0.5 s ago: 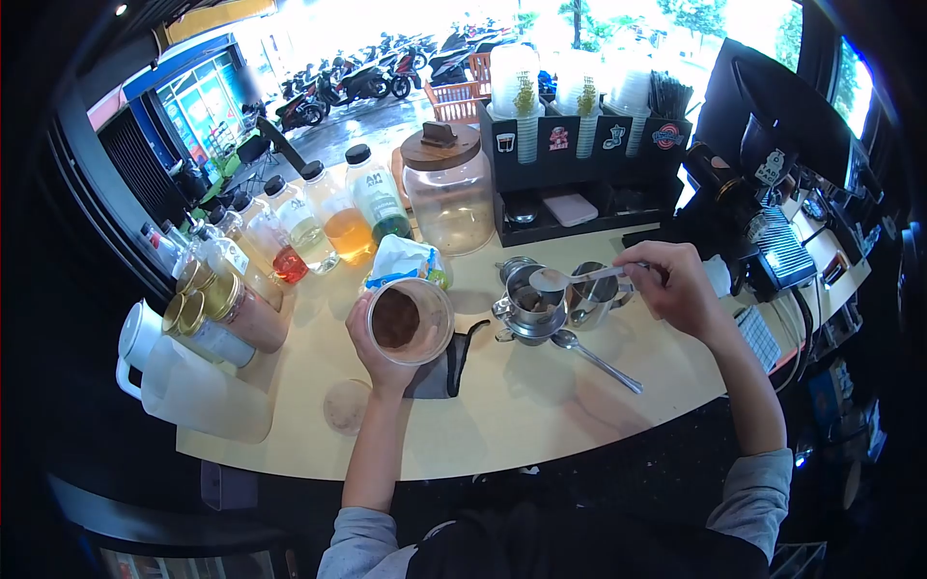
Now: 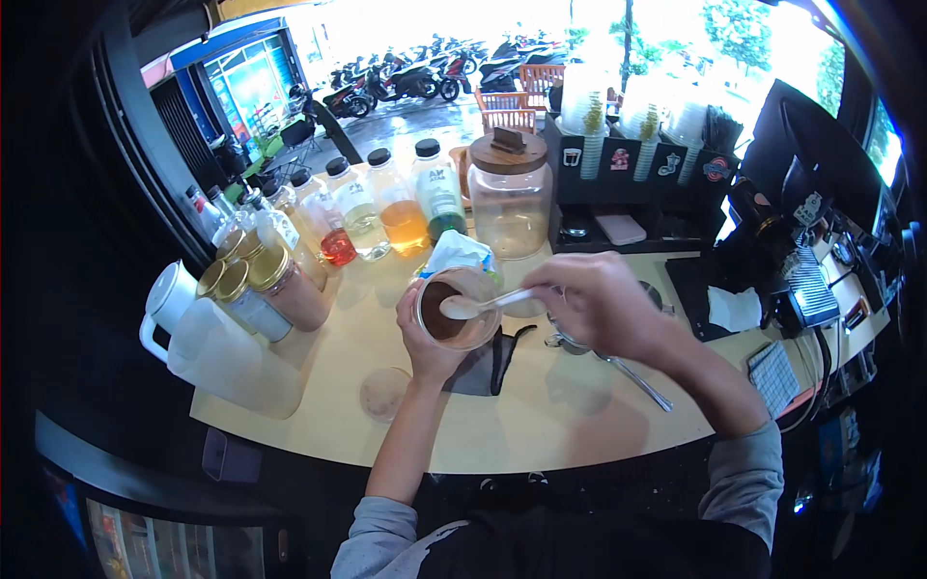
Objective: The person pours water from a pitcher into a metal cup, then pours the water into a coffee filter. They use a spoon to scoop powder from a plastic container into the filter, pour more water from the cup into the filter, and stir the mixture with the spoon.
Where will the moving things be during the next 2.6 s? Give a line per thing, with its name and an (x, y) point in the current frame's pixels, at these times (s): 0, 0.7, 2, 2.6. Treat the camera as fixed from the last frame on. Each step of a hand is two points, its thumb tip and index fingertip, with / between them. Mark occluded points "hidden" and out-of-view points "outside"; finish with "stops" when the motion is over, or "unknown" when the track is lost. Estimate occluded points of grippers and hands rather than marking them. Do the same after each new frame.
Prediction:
clear plastic container of brown powder: (456, 308) (365, 286) (386, 292) (386, 292)
white plastic spoon: (490, 304) (377, 301) (398, 307) (398, 307)
metal cup with handle: (649, 297) (649, 297) (652, 296) (635, 265)
left hand: (485, 321)/(416, 289) (407, 296)/(332, 286) (553, 314)/(551, 305) (555, 311)/(551, 307)
right hand: (543, 294)/(532, 286) (471, 299)/(467, 282) (683, 288)/(686, 295) (652, 251)/(666, 250)

